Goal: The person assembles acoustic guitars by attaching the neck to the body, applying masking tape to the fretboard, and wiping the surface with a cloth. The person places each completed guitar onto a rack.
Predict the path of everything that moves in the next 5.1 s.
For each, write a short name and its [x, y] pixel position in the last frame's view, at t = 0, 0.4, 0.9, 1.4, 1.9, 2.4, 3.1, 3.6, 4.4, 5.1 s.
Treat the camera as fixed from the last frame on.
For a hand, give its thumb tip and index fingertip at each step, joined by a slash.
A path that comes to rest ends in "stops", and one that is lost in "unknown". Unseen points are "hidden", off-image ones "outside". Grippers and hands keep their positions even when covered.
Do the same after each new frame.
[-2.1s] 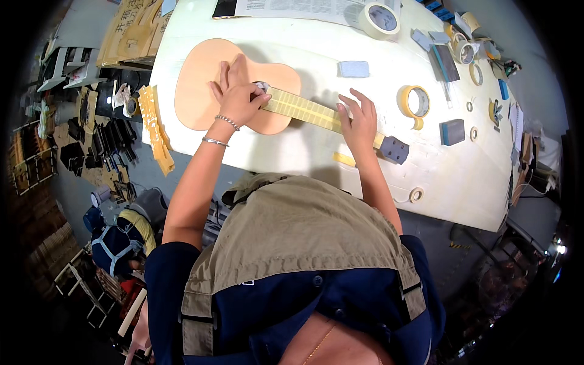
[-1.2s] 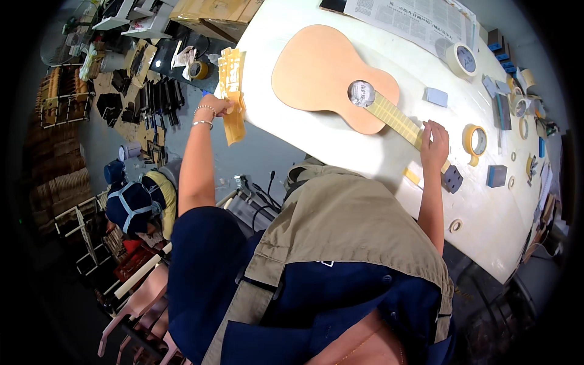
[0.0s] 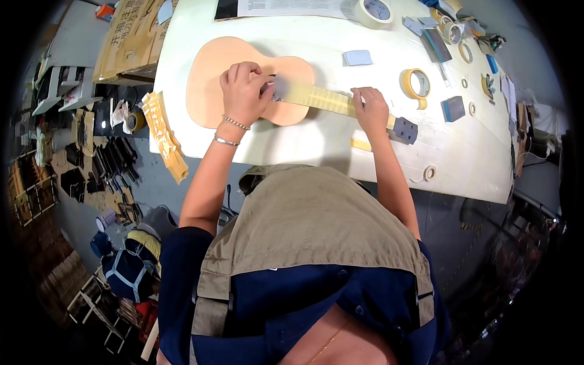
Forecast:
pale ukulele with purplish sides: [278, 89] [278, 89] [287, 91] [340, 78] [372, 97] [383, 116] [383, 116] [383, 116] [379, 121] [380, 121]
thin cream masking tape roll: [430, 172] [430, 172] [430, 172] [430, 183] [429, 208] [432, 180] [421, 168] [463, 186] [457, 187] [452, 183]
left hand: [270, 87]/[268, 83] [279, 86]/[277, 82] [339, 117]/[360, 88] outside [318, 88]/[322, 93] [325, 136]/[314, 141] [357, 149]/[354, 144] [257, 93]/[258, 95] [254, 103]/[263, 98] [269, 110]/[292, 99]
right hand: [356, 92]/[356, 92] [355, 92]/[356, 94] [401, 149]/[404, 151] [428, 171]/[428, 170] [415, 191]/[417, 186] [404, 166]/[419, 150] [381, 160]/[418, 144] [455, 178]/[471, 182] [447, 180]/[465, 183] [440, 174]/[461, 177]

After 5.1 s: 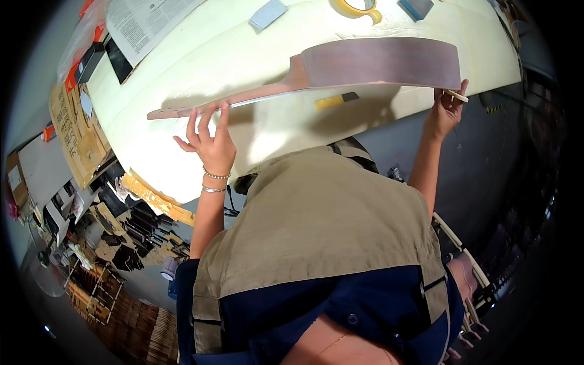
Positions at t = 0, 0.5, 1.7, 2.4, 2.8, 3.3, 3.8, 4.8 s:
pale ukulele with purplish sides: [333, 66] [334, 65] outside [96, 56] [117, 41] [136, 12] [156, 6] [51, 198]
thin cream masking tape roll: [455, 95] [452, 95] [513, 82] hidden [553, 112] hidden hidden [211, 108]
left hand: [217, 127]/[227, 105] [280, 108]/[296, 93] unknown
right hand: [437, 87]/[463, 81] [434, 86]/[461, 81] [477, 62]/[520, 53] unknown

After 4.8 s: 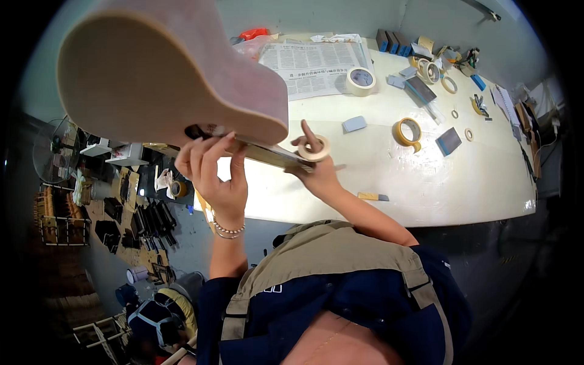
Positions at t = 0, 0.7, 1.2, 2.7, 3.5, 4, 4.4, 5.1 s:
pale ukulele with purplish sides: [201, 100] [308, 162] [305, 164] [310, 169] [329, 170] [376, 174] [351, 178] [284, 185]
thin cream masking tape roll: [314, 148] [376, 180] [371, 181] [429, 189] [425, 184] [441, 211] [444, 199] [444, 199]
left hand: [244, 144]/[232, 137] [308, 192]/[301, 178] [301, 187]/[303, 183] [327, 201]/[342, 181] [381, 179]/[380, 177] [375, 174]/[374, 167] [338, 179]/[334, 169] [361, 195]/[360, 183]
right hand: [287, 172]/[303, 122] [347, 188]/[374, 160] [358, 183]/[367, 164] [414, 187]/[427, 176] [400, 180]/[410, 174] [424, 202]/[430, 202] [375, 198]/[391, 161] [366, 196]/[371, 179]

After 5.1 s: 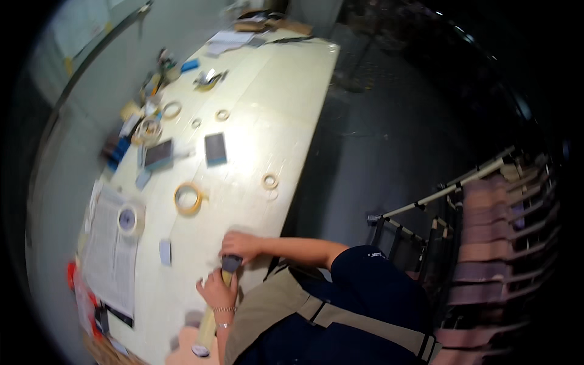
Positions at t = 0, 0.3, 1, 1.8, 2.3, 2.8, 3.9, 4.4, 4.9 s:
pale ukulele with purplish sides: [204, 338] [209, 336] [211, 328] [225, 297] [446, 295] [474, 327] [478, 309] stops
left hand: [233, 272]/[222, 269] [231, 286]/[219, 282] [208, 347]/[193, 343] outside/[184, 353] [303, 298]/[298, 297] [331, 291]/[323, 293] [330, 294]/[324, 295] [321, 293]/[313, 295] [305, 296]/[297, 298]
right hand: [239, 262]/[224, 253] [244, 253]/[225, 247] [244, 249]/[226, 244] [277, 280]/[264, 268] [504, 298]/[509, 292] [518, 325]/[518, 326] [518, 306]/[519, 314] unknown

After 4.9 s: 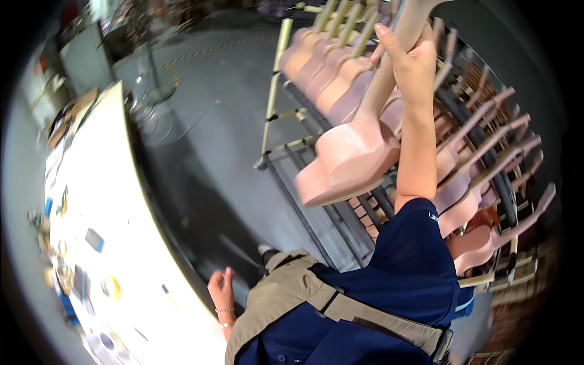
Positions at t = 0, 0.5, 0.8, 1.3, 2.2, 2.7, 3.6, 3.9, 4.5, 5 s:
pink wooden ukulele: [358, 151] [177, 314] [177, 342] [216, 364] outside outside outside outside [220, 364] outside
wide cream masking tape roll: [109, 341] [109, 341] [109, 341] [109, 341] [95, 328] [100, 343] [114, 346] stops
newspaper sheet: outside outside outside outside outside outside outside [156, 342] outside outside
left hand: [228, 270]/[228, 276] [207, 359]/[193, 347] outside outside [142, 358]/[139, 364] [138, 353]/[139, 357] [169, 357]/[163, 363] [168, 334]/[157, 343] outside outside
right hand: [379, 29]/[393, 27] [169, 182]/[154, 181] [125, 226]/[128, 243] [164, 311]/[177, 318] [108, 324]/[101, 322] [113, 338]/[104, 337] [129, 348]/[125, 352] [181, 334]/[191, 339] [166, 330]/[165, 331] [168, 331]/[167, 331]

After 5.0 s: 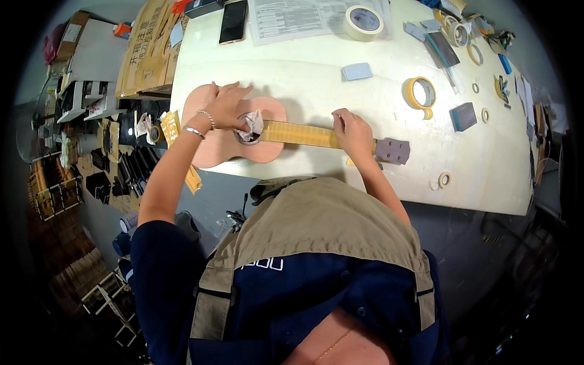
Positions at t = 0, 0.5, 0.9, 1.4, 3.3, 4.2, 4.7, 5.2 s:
pink wooden ukulele: [263, 130] [261, 130] [262, 130] [254, 129] [382, 123] [377, 126] stops
thin cream masking tape roll: [444, 180] [444, 180] [444, 180] [444, 180] [400, 180] [430, 196] [467, 180] [466, 182]
left hand: [241, 126]/[252, 88] [251, 156]/[252, 141] [251, 142]/[251, 139] [309, 140]/[317, 120] [337, 140]/[337, 121] [294, 145]/[293, 145] [259, 119]/[260, 121] [256, 120]/[254, 118]
right hand: [338, 118]/[339, 116] [338, 118]/[339, 118] [337, 118]/[338, 118] [398, 160]/[400, 165] [391, 171]/[390, 156] [416, 188]/[443, 178] [458, 175]/[479, 172] [455, 177]/[477, 173]

